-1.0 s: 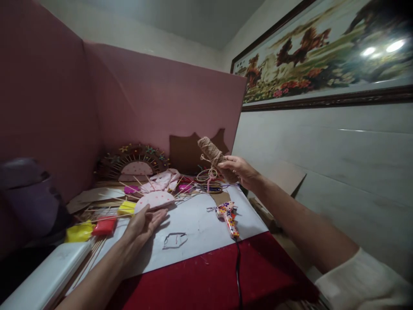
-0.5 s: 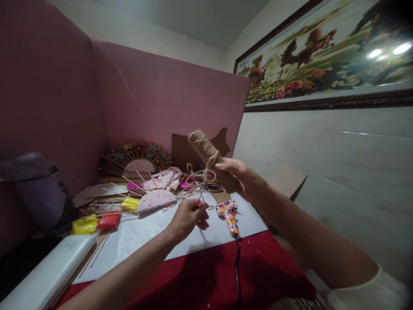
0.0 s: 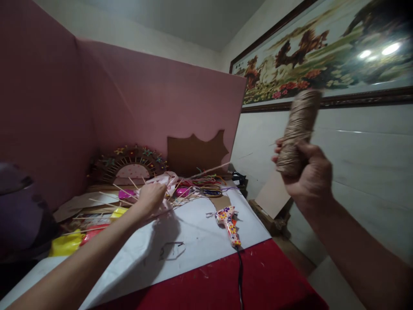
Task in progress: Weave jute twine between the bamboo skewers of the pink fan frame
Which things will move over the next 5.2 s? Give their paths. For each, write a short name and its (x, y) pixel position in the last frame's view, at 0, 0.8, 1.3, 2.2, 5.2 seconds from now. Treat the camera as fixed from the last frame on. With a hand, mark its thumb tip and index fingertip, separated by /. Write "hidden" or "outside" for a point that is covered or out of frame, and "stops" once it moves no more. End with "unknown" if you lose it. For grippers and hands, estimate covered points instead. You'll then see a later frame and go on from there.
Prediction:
spool of jute twine: (298, 133) (294, 85) (412, 42) (156, 205) (139, 197)
loose length of jute twine: (210, 171) (236, 160) (313, 156) (191, 249) (177, 241)
left hand: (163, 195)/(164, 196) (206, 194)/(211, 195) (183, 209)/(187, 203) (149, 181)/(158, 181) (128, 181)/(130, 178)
right hand: (300, 144)/(290, 141) (290, 109)/(285, 108) (394, 78)/(375, 80) (167, 226)/(160, 218) (234, 230)/(230, 221)

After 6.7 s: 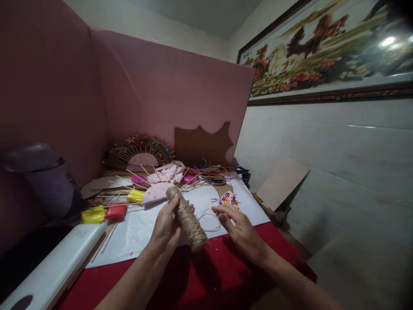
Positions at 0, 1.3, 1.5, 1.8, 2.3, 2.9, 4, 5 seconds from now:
spool of jute twine: (187, 219) (249, 178) (257, 185) (255, 189) (228, 200) hidden (255, 228) (249, 242)
loose length of jute twine: (208, 220) (183, 226) (180, 234) (184, 234) (193, 230) (180, 231) (188, 225) (178, 224)
left hand: (179, 199)/(182, 198) (170, 206)/(169, 217) (146, 205)/(146, 214) (150, 207)/(153, 210) (192, 215)/(192, 228) (150, 210)/(154, 215) (189, 203)/(185, 215) (165, 198)/(162, 210)
right hand: (219, 215)/(212, 211) (255, 181)/(241, 186) (261, 180)/(250, 184) (251, 185)/(243, 184) (227, 193)/(216, 197) unknown

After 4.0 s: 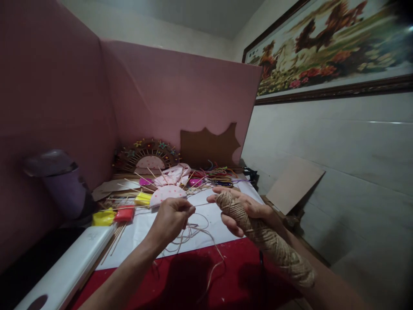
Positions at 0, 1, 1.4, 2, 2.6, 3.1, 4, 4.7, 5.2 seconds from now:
spool of jute twine: (265, 239) (259, 253) (259, 258) (234, 240) (236, 210) (261, 182) (261, 210) (250, 232) (292, 247)
loose length of jute twine: (194, 231) (184, 229) (177, 231) (187, 233) (174, 230) (168, 234) (171, 234) (166, 234) (185, 231)
left hand: (195, 207)/(191, 219) (171, 202)/(168, 214) (162, 196)/(162, 206) (183, 221)/(193, 199) (165, 201)/(166, 208) (143, 198)/(145, 201) (156, 199)/(162, 202) (233, 246)/(232, 208) (183, 213)/(187, 221)
right hand: (248, 207)/(220, 190) (227, 236)/(214, 228) (233, 257)/(215, 235) (213, 211)/(211, 201) (234, 207)/(226, 207) (257, 193)/(252, 193) (255, 193)/(244, 187) (249, 239)/(222, 204) (275, 222)/(244, 200)

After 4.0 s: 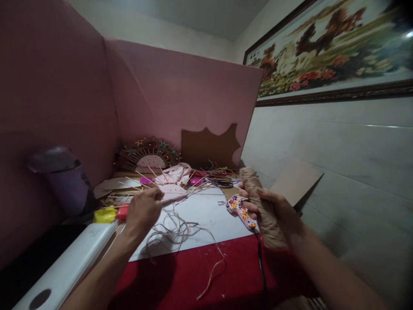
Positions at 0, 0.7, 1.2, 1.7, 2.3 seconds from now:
spool of jute twine: (261, 208) (253, 229) (294, 242) (289, 182) (203, 159)
loose length of jute twine: (173, 231) (168, 230) (187, 228) (170, 228) (184, 220)
left hand: (158, 197)/(163, 200) (235, 242)/(233, 206) (184, 211)/(188, 219) (137, 205)/(143, 207) (180, 217)/(182, 222)
right hand: (256, 192)/(245, 186) (250, 236)/(224, 202) (276, 219)/(245, 198) (295, 190)/(282, 193) (208, 164)/(206, 156)

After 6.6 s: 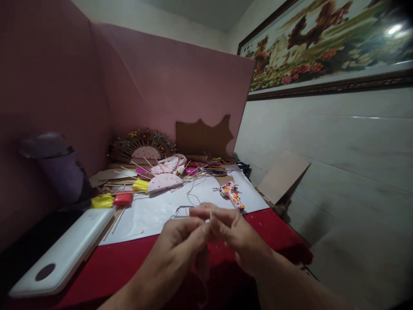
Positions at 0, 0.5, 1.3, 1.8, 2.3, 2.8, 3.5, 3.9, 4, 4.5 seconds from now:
loose length of jute twine: (210, 220) (188, 178) (183, 186) (185, 185) (185, 183) (185, 185) (186, 184) (190, 187) (194, 195) (187, 185)
left hand: (214, 220)/(215, 254) (183, 174)/(185, 179) (184, 180)/(188, 184) (185, 182)/(188, 186) (182, 181)/(185, 184) (183, 181)/(186, 184) (183, 181)/(186, 185) (187, 186)/(190, 194) (183, 197)/(190, 206) (187, 179)/(185, 182)
right hand: (209, 217)/(191, 214) (215, 151)/(209, 156) (184, 170)/(186, 181) (189, 166)/(189, 176) (197, 161)/(197, 170) (195, 163)/(194, 170) (200, 161)/(198, 168) (198, 163)/(198, 172) (204, 162)/(203, 171) (190, 167)/(189, 175)

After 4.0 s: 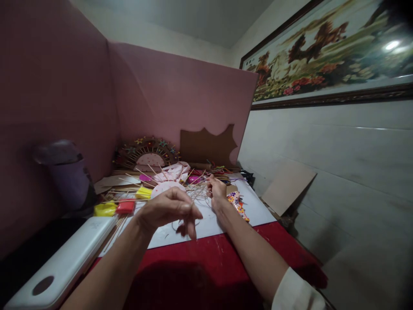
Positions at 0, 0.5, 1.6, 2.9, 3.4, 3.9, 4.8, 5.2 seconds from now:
loose length of jute twine: (199, 205) (192, 194) (189, 188) (205, 211) (194, 193) (194, 192) (186, 194) (197, 201)
left hand: (190, 207)/(196, 218) (192, 188)/(190, 191) (182, 182)/(180, 185) (195, 231)/(197, 235) (196, 186)/(195, 188) (191, 192)/(191, 195) (187, 188)/(186, 195) (195, 204)/(195, 210)
right hand: (209, 171)/(208, 180) (196, 176)/(194, 183) (205, 172)/(203, 177) (217, 169)/(211, 177) (200, 176)/(196, 184) (213, 170)/(206, 177) (189, 182)/(183, 190) (201, 176)/(200, 181)

